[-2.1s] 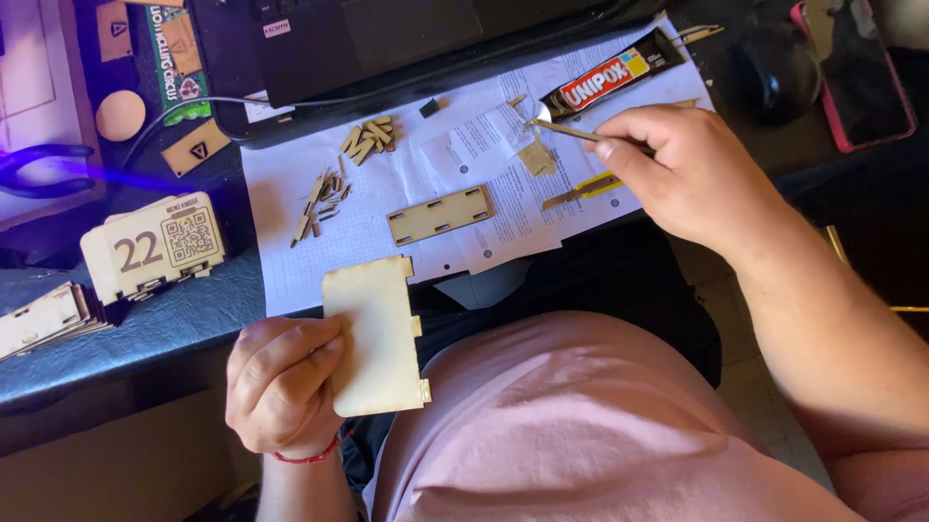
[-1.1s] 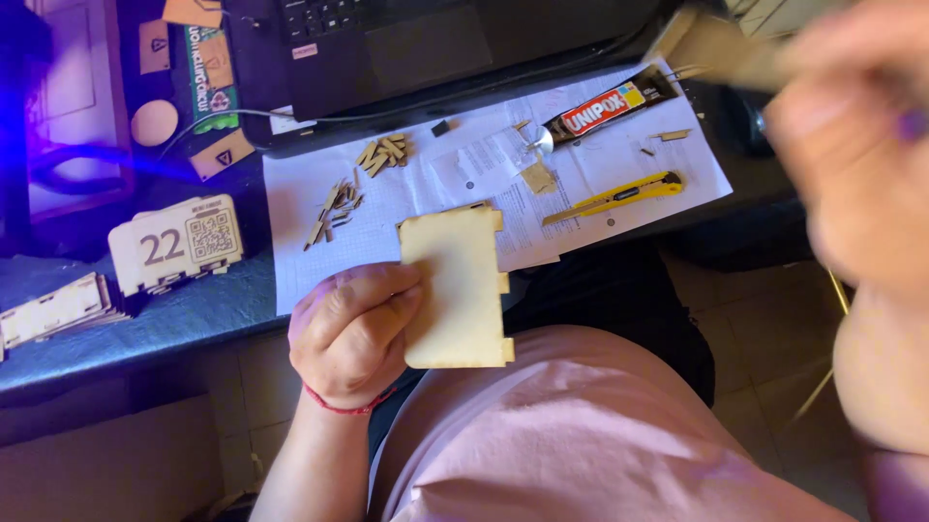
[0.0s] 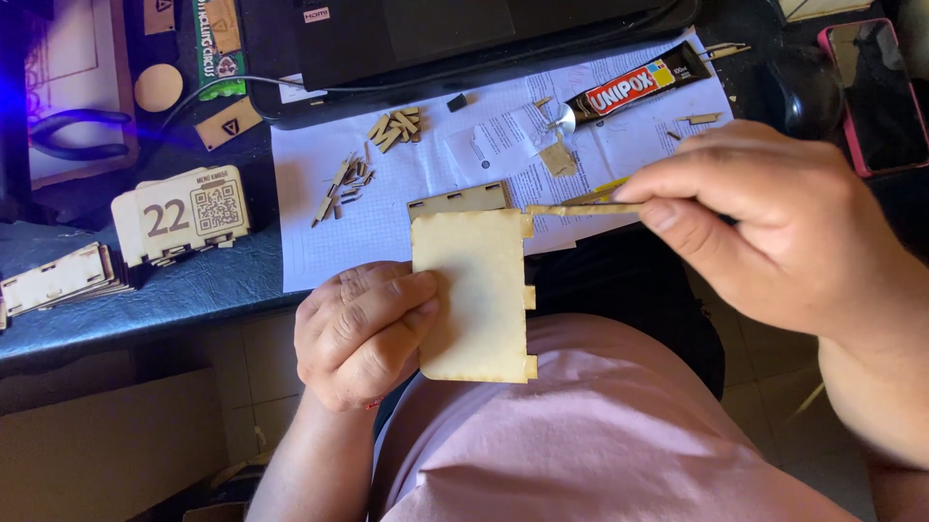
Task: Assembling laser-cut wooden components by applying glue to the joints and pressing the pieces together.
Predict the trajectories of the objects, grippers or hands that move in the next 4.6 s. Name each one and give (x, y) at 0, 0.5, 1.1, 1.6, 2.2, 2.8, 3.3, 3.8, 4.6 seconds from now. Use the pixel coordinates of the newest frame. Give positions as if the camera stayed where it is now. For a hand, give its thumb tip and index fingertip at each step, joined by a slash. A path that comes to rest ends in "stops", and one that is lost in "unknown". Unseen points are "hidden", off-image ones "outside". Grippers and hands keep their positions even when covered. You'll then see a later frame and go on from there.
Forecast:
wooden panel engraved KM 656: (472, 296) (472, 297) (437, 234) (462, 232) (466, 234) (476, 238) (454, 288) (241, 255) (422, 162)
thin wooden glue applicator stick: (592, 209) (589, 221) (633, 191) (595, 194) (606, 174) (626, 153) (632, 181) (628, 153) (608, 148)
left hand: (430, 296)/(428, 310) (427, 294)/(426, 313) (454, 265)/(454, 254) (468, 267)/(472, 255) (469, 267)/(473, 255) (474, 271)/(479, 267) (458, 318)/(467, 322) (257, 250)/(291, 296) (371, 184)/(371, 185)
right hand: (646, 201)/(629, 191) (637, 209)/(625, 201) (662, 200)/(659, 184) (612, 195)/(616, 186) (615, 174)/(621, 168) (632, 148)/(637, 139) (648, 165)/(645, 149) (633, 147)/(628, 149) (623, 102)/(613, 79)

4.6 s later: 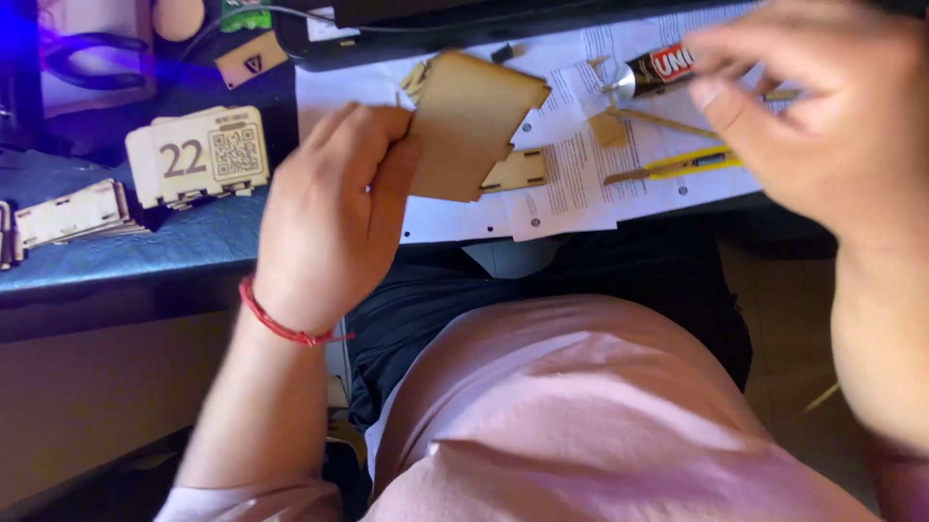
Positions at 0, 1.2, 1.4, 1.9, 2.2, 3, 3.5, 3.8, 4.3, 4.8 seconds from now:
wooden panel engraved KM 656: (464, 125) (499, 142) (499, 140) (499, 146) (499, 146) (499, 148) stops
left hand: (406, 145)/(406, 146) (463, 139)/(465, 120) (463, 140)/(461, 129) (455, 145)/(449, 145) (455, 147)/(446, 148) (455, 147)/(454, 145) (454, 145)/(455, 142) (452, 144)/(455, 145) (453, 151)/(455, 150) (427, 165)/(437, 171)
right hand: (701, 72)/(694, 43) (544, 125)/(537, 119) (543, 125)/(535, 113) (541, 129)/(529, 116) (540, 130)/(529, 117) (552, 128)/(528, 121) (550, 125)/(504, 130) (549, 124)/(504, 131) (550, 124)/(513, 137) (561, 129)/(520, 138)

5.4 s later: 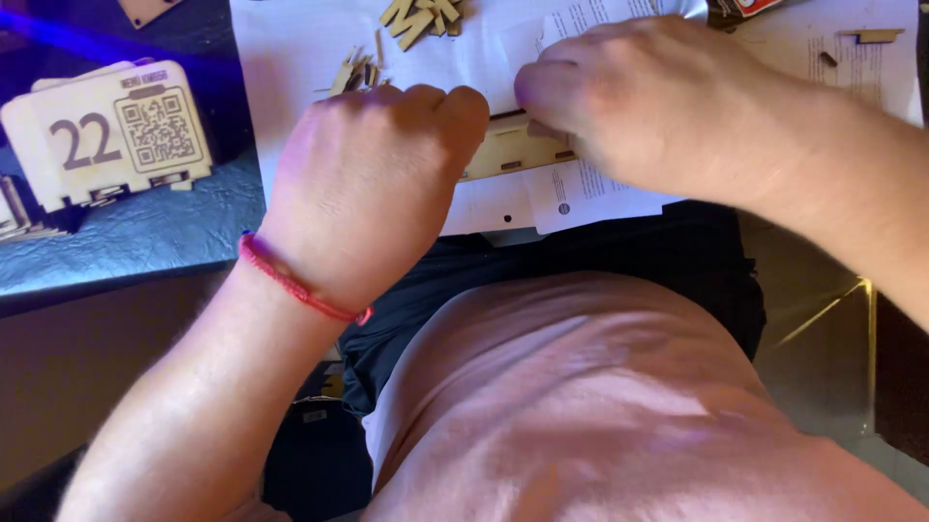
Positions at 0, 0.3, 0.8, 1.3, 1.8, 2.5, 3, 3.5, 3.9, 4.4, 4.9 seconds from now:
wooden panel engraved KM 656: (505, 120) (506, 124) (521, 115) (547, 105) (551, 103) (536, 88) (477, 64) (613, 242) (612, 303) (644, 309) (618, 327)
slotted wooden base plate: (512, 151) (512, 151) (512, 151) (512, 151) (512, 151) (522, 138) (512, 113) (714, 173) (628, 210) (608, 199) (583, 221)
left hand: (427, 149)/(437, 152) (425, 146)/(438, 154) (465, 127)/(441, 132) (510, 119)/(474, 128) (504, 111)/(476, 126) (510, 97)/(467, 115) (431, 80)/(416, 94) (643, 364)/(622, 206) (660, 476)/(640, 232) (605, 479)/(540, 173) (587, 457)/(478, 181)
right hand: (574, 113)/(572, 117) (602, 112)/(588, 121) (577, 96)/(572, 61) (498, 292)/(493, 172) (506, 280)/(513, 177) (593, 216)/(584, 203) (586, 222)/(577, 198) (631, 197)/(623, 190) (633, 248)/(616, 233) (712, 409)/(688, 170) (696, 429)/(645, 203)

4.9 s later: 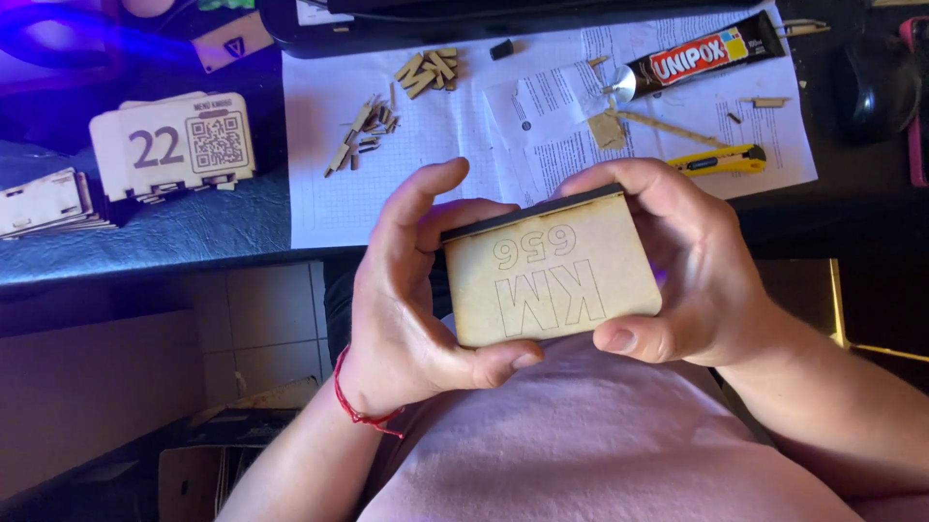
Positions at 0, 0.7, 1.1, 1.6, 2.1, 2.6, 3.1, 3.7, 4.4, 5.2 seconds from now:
wooden panel engraved KM 656: (552, 271) (540, 249) (531, 234) (538, 236) (551, 271) (567, 271) (476, 177) (498, 159) (464, 139) (469, 140)
slotted wooden base plate: (533, 212) (522, 195) (514, 185) (522, 189) (536, 222) (550, 221) (493, 185) (515, 172) (469, 169) (474, 170)
left hand: (530, 362)/(456, 172) (521, 333)/(458, 169) (513, 312)/(460, 168) (519, 309)/(474, 183) (531, 346)/(490, 220) (538, 392)/(475, 190) (483, 219)/(429, 123) (507, 219)/(454, 100) (183, 214)/(134, 81) (197, 208)/(181, 94)
right hand: (604, 336)/(572, 195) (585, 301)/(564, 181) (575, 283)/(556, 173) (579, 281)/(559, 181) (592, 314)/(569, 209) (620, 322)/(565, 168) (555, 224)/(566, 111) (545, 177)/(527, 143) (514, 108)/(510, 105) (595, 142)/(603, 119)

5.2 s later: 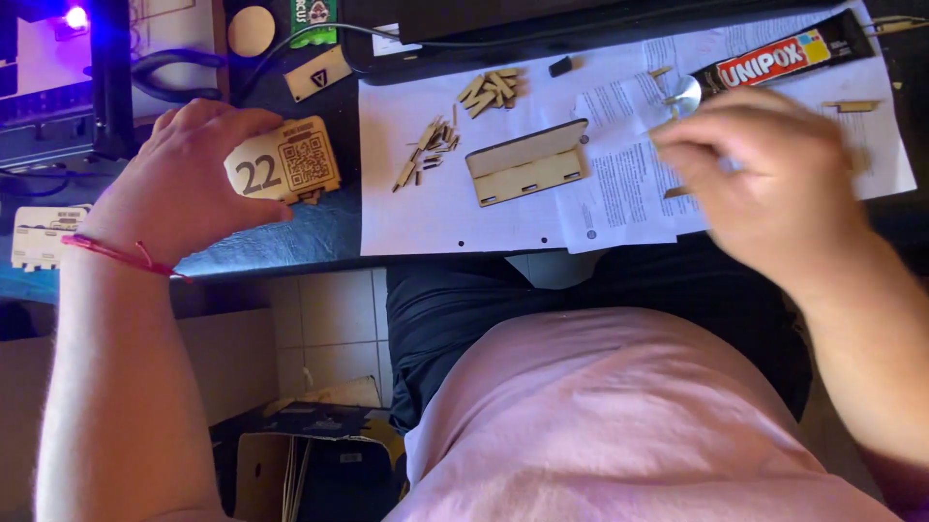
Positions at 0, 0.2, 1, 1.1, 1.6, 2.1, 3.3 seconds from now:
thin wooden glue applicator stick: (752, 138) (752, 138) (752, 138) (752, 138) (752, 138) (736, 135) (702, 126)
wooden panel with 22 and QR code: (282, 164) (280, 159) (264, 152) (268, 142) (504, 296) (589, 292) (572, 244)
left hand: (286, 215)/(277, 118) (278, 208)/(272, 130) (282, 213)/(248, 107) (288, 225)/(249, 105) (524, 316)/(522, 236) (575, 307)/(550, 325) (560, 256)/(553, 262)
right hand: (652, 149)/(660, 126) (582, 157)/(577, 114) (589, 142)/(588, 130) (596, 141)/(597, 113) (567, 272)/(570, 282) (730, 153)/(727, 137) (737, 130)/(727, 141)

